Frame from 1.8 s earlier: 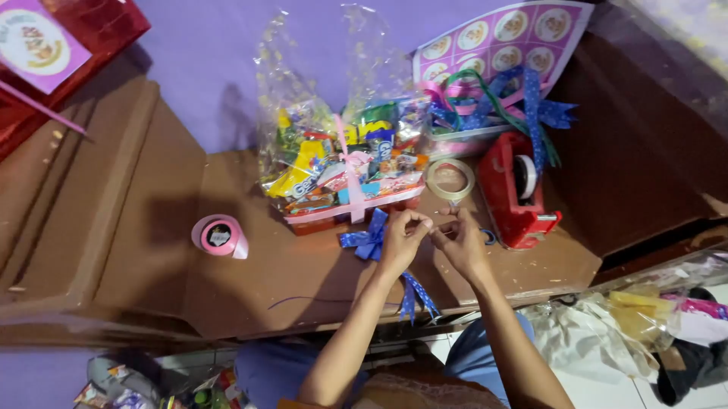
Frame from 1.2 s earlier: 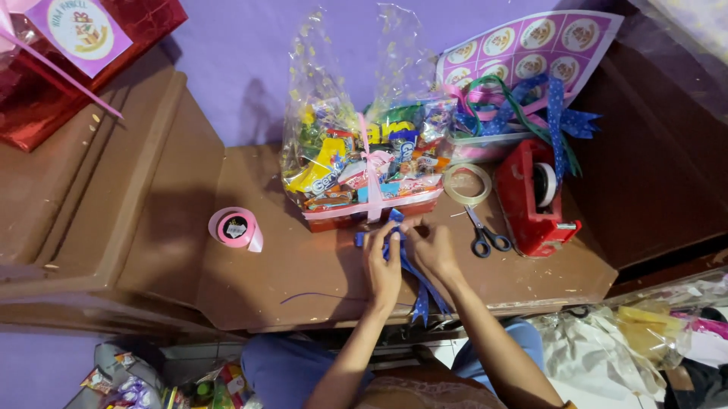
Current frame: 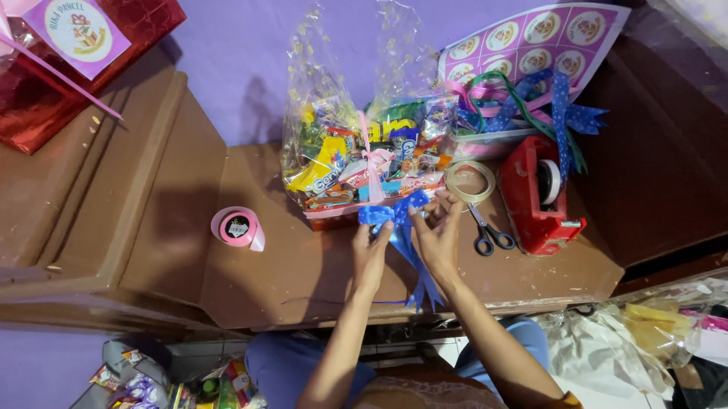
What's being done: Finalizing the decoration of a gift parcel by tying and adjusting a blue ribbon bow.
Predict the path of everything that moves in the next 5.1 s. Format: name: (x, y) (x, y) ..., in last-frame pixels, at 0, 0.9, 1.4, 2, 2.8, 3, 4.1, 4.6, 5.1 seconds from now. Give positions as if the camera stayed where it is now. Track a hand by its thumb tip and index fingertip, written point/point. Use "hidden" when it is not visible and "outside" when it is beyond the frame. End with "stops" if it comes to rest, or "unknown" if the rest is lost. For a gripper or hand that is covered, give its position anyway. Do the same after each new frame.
blue heart-print ribbon bow: (397, 214) (385, 180) (380, 165) (318, 50) (308, 34) (307, 34) (295, 36) stops
left hand: (396, 222)/(386, 214) (396, 184)/(392, 187) (384, 169)/(375, 183) (301, 71)/(261, 49) (302, 39)/(299, 40) (300, 40)/(295, 51) (293, 38)/(294, 47) (295, 34)/(293, 38) (292, 36)/(295, 41)
right hand: (413, 209)/(440, 192) (400, 179)/(432, 147) (390, 169)/(423, 139) (331, 49)/(367, 15) (323, 137)/(344, 116) (332, 134)/(349, 112) (319, 43)/(347, 35) (307, 88)/(337, 78) (311, 97)/(336, 87)

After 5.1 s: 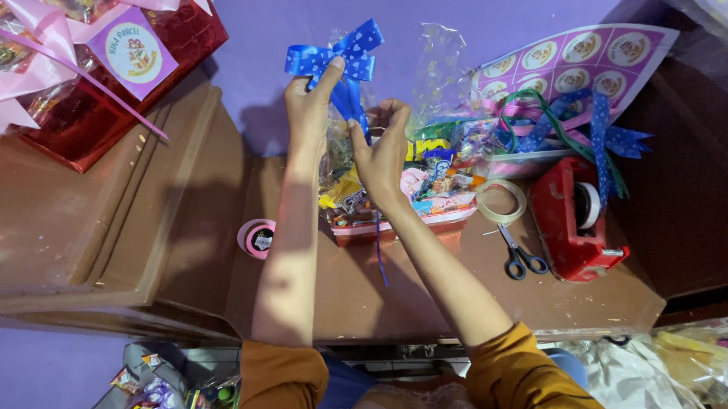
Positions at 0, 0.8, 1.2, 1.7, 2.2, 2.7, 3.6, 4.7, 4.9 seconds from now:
left hand: (339, 61)/(341, 66) (343, 58)/(340, 60) (343, 60)/(340, 65) (338, 59)/(341, 61) (333, 57)/(338, 59) (326, 58)/(332, 54) (332, 62)/(336, 62) (348, 141)/(301, 128) (387, 182)/(343, 168)
right hand: (354, 121)/(379, 112) (349, 125)/(373, 118) (359, 105)/(380, 103) (382, 79)/(404, 70) (351, 58)/(345, 55) (343, 59)/(338, 49) (338, 48)/(339, 35) (424, 152)/(444, 125) (469, 180)/(475, 168)

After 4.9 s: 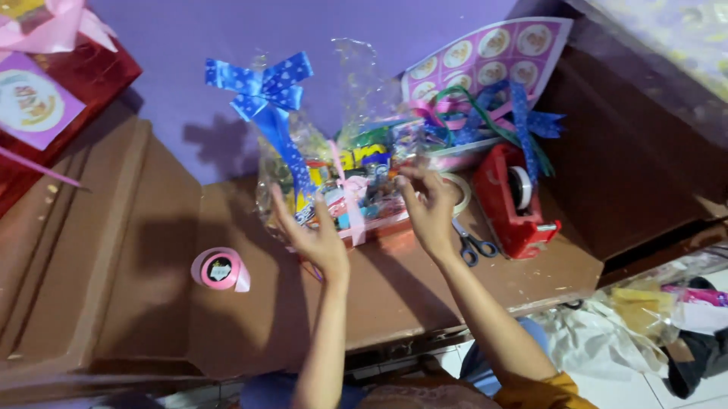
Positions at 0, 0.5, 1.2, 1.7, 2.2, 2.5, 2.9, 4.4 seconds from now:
piece of clear tape: hidden hidden hidden (550, 234) (547, 234) (539, 235) (527, 237) (296, 102)
left hand: (321, 194)/(273, 187) (511, 235)/(506, 204) (536, 248)/(543, 200) (518, 241)/(547, 215) (529, 235)/(547, 215) (534, 242)/(545, 215) (490, 234)/(502, 208) (255, 90)/(255, 101)
right hand: (400, 180)/(403, 168) (536, 203)/(543, 200) (551, 218)/(547, 221) (549, 232)/(547, 234) (549, 232)/(566, 226) (556, 237)/(555, 231) (523, 241)/(536, 232) (297, 100)/(302, 93)

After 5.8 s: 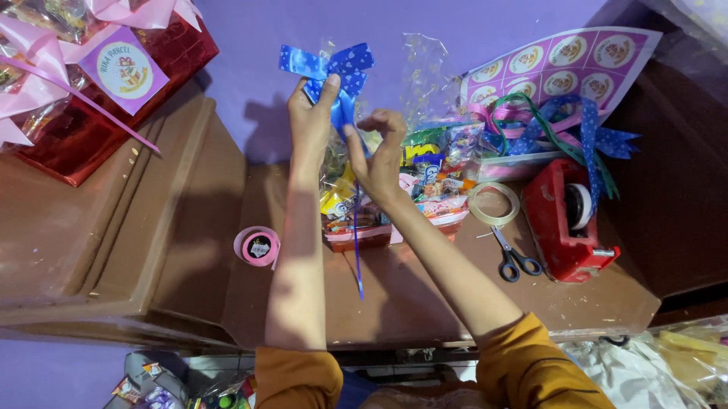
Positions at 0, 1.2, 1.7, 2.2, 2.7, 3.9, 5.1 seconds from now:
piece of clear tape: (353, 125) (358, 108) hidden hidden hidden hidden hidden
left hand: (334, 77)/(333, 77) (330, 74)/(325, 60) (330, 74)/(325, 61) (326, 75)/(322, 62) (326, 75)/(322, 63) (326, 72)/(324, 65) (409, 191)/(390, 168)
right hand: (349, 127)/(373, 115) (358, 101)/(366, 90) (348, 98)/(365, 81) (361, 100)/(371, 89) (338, 98)/(367, 88) (357, 135)/(333, 103) (454, 204)/(445, 189)

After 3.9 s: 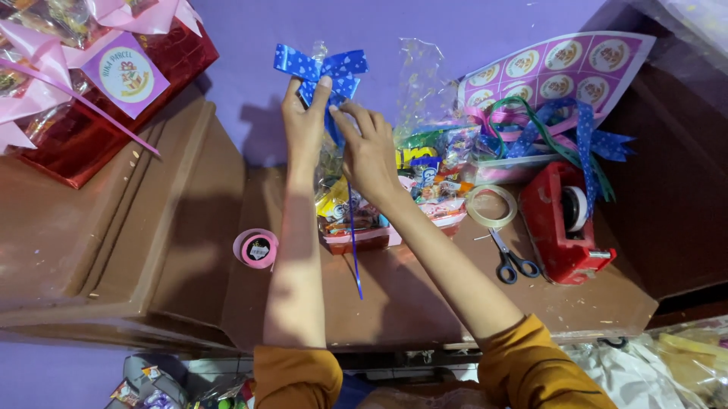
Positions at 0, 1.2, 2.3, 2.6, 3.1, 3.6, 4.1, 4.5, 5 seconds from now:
bunch of loose blue and green ribbons: (585, 140) (585, 140) (585, 140) (585, 140) (585, 140) (585, 140) (591, 149) (599, 146) (593, 148)
piece of clear tape: hidden hidden hidden (603, 253) (593, 261) (596, 257) (556, 230) (520, 207) (473, 176)
left hand: (325, 77)/(323, 71) (407, 194)/(388, 171) (580, 266)/(596, 227) (583, 263)/(601, 233) (585, 264)/(596, 240) (564, 256)/(587, 233) (514, 250)/(519, 218) (497, 246)/(499, 217) (437, 203)/(440, 184)
right hand: (356, 138)/(332, 107) (451, 207)/(443, 192) (602, 250)/(595, 249) (613, 256)/(608, 255) (595, 261)/(597, 264) (601, 261)/(603, 263) (578, 189)/(610, 177) (605, 193)/(629, 172) (479, 180)/(479, 174)

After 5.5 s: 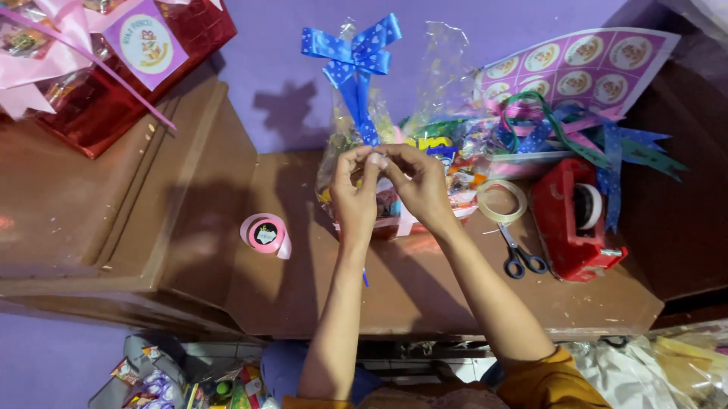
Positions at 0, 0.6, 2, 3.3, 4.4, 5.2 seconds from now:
piece of clear tape: (377, 153) (357, 112) hidden hidden hidden hidden
left hand: (372, 157)/(368, 148) (340, 96)/(319, 90) (335, 81)/(338, 86) (339, 60)/(340, 61) (354, 37)/(352, 39) (354, 130)/(323, 112)
right hand: (376, 159)/(373, 146) (359, 114)/(375, 107) (355, 122)/(346, 98) (384, 59)/(383, 63) (368, 51)/(372, 60) (441, 149)/(439, 140)

